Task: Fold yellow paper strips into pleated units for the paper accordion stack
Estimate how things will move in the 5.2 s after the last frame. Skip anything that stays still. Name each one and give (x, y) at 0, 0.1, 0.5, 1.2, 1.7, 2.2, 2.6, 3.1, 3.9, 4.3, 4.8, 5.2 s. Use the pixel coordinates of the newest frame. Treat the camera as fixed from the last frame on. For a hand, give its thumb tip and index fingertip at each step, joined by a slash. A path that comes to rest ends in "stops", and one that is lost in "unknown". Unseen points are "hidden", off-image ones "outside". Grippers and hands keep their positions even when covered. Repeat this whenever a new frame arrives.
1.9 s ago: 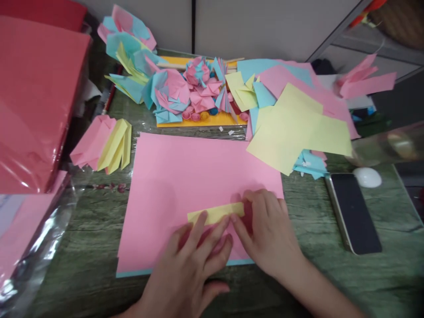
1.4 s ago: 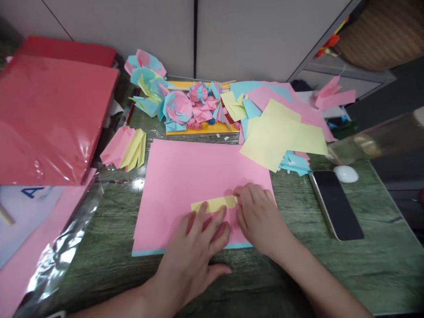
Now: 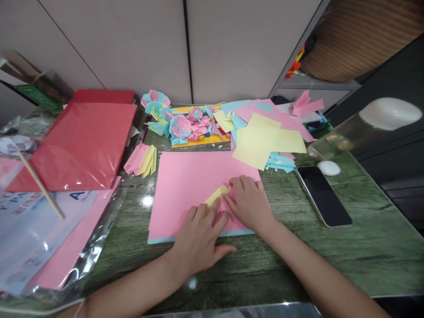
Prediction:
folded yellow paper strip: (215, 197) (214, 195) (212, 202) (212, 202) (213, 201) (212, 202) (212, 202) (213, 201) (212, 201) (215, 203) (217, 197) (225, 212)
left hand: (235, 249)/(224, 215) (233, 236)/(225, 211) (213, 206)/(214, 190) (211, 217)/(215, 188) (212, 218)/(216, 191) (208, 207)/(215, 193) (208, 211)/(216, 194) (210, 214)/(217, 193) (212, 217)/(216, 193) (201, 220)/(222, 214) (207, 220)/(211, 205) (217, 232)/(222, 207)
right hand: (226, 194)/(230, 187) (226, 191)/(231, 185) (223, 191)/(230, 185) (221, 193)/(229, 188) (214, 209)/(221, 202) (211, 218)/(219, 207) (210, 218)/(220, 206) (214, 213)/(222, 204) (227, 181)/(232, 179) (230, 189)/(225, 184) (233, 200)/(239, 207) (224, 210)/(229, 212)

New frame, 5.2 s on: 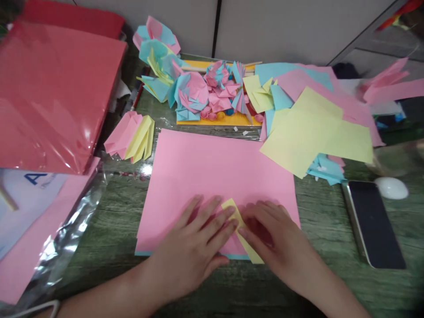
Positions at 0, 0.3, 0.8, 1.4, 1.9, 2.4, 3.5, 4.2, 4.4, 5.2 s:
folded yellow paper strip: (242, 232) (242, 229) (231, 229) stops
left hand: (229, 259)/(239, 224) (227, 252)/(237, 220) (217, 235)/(230, 211) (219, 234)/(223, 210) (225, 238)/(229, 221) (224, 240)/(228, 222) (218, 241)/(227, 225) (223, 239)/(228, 222) (224, 239)/(226, 222) unknown
right hand: (242, 230)/(248, 232) (247, 216)/(244, 215) (248, 220)/(236, 204) (245, 225)/(232, 205) (246, 227)/(231, 207) (245, 227)/(232, 209) stops

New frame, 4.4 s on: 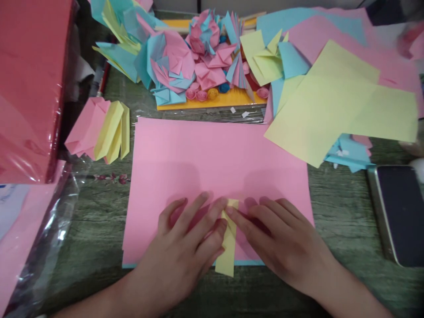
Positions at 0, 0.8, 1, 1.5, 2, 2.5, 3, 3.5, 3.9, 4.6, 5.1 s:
folded yellow paper strip: (229, 237) (229, 237) (229, 237) (228, 237) (227, 238) (227, 240) (227, 242) (227, 242) (225, 233) (226, 214) (227, 210)
right hand: (250, 229)/(231, 213) (250, 230)/(231, 214) (248, 233)/(230, 215) (245, 229)/(228, 214) (247, 231)/(229, 213) (247, 229)/(229, 213) (247, 227)/(229, 215) (250, 228)/(237, 224) (254, 227)/(241, 221) (242, 243)/(233, 239) (234, 232)/(231, 231)

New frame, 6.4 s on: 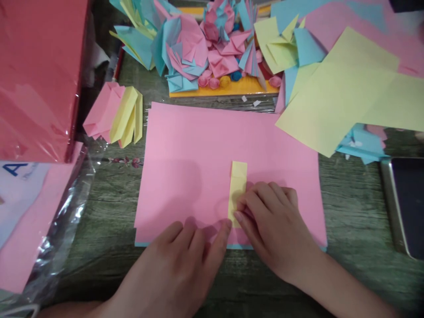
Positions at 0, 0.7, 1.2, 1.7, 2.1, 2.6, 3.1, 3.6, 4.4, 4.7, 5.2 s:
left hand: (200, 257)/(229, 227) (199, 257)/(227, 229) (199, 257)/(227, 227) (206, 234)/(223, 223) (211, 242)/(229, 224) (219, 256)/(230, 234) (216, 270)/(230, 235) (212, 267)/(228, 232) (212, 247)/(229, 232) (212, 245)/(226, 233) (217, 246)/(228, 234)
right hand: (240, 212)/(241, 212) (240, 210)/(242, 210) (240, 208)/(242, 210) (238, 209)/(241, 210) (238, 210)/(241, 211) (237, 212)/(241, 212) (237, 210)/(243, 210) (240, 218)/(247, 212) (256, 213)/(251, 211) (247, 219)/(250, 212) (256, 210)/(257, 208)

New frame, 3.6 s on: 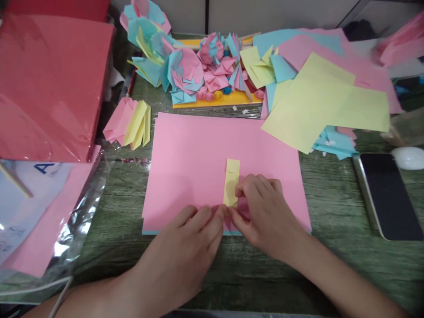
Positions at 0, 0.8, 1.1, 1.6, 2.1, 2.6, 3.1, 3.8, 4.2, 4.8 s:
folded yellow paper strip: (231, 185) (231, 188) (231, 190) (232, 191) (233, 188) (244, 197) (273, 195) (243, 185) stops
left hand: (210, 248)/(224, 220) (210, 232)/(224, 219) (209, 229)/(222, 220) (214, 229)/(223, 220) (223, 218)/(228, 208) (228, 227)/(241, 216) (239, 244)/(253, 216) (214, 217)/(225, 213) (216, 215)/(231, 209) (213, 215)/(229, 206)
right hand: (233, 207)/(239, 201) (247, 201)/(242, 199) (240, 207)/(241, 200) (246, 199)/(247, 196) (253, 191)/(249, 184) (252, 179)/(250, 162) (283, 177)/(290, 160) (241, 215)/(236, 216) (242, 202)/(237, 203) (246, 207)/(239, 203)

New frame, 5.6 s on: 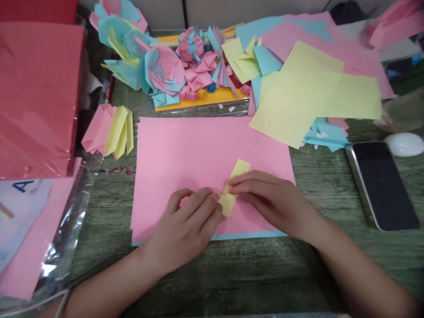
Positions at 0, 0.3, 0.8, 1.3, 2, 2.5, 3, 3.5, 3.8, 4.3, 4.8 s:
left hand: (219, 215)/(220, 209) (224, 218)/(219, 209) (222, 212)/(220, 207) (221, 215)/(221, 207) (221, 207)/(219, 205) (194, 245)/(221, 219) (189, 248)/(215, 215) (191, 247)/(215, 216) (193, 242)/(215, 212) (194, 248)/(217, 219) (195, 241)/(218, 214)
right hand: (246, 195)/(230, 195) (248, 202)/(231, 198) (249, 202)/(232, 197) (234, 208)/(231, 206) (237, 205)/(232, 206) (233, 200)/(231, 202) (229, 202)/(229, 201) stops

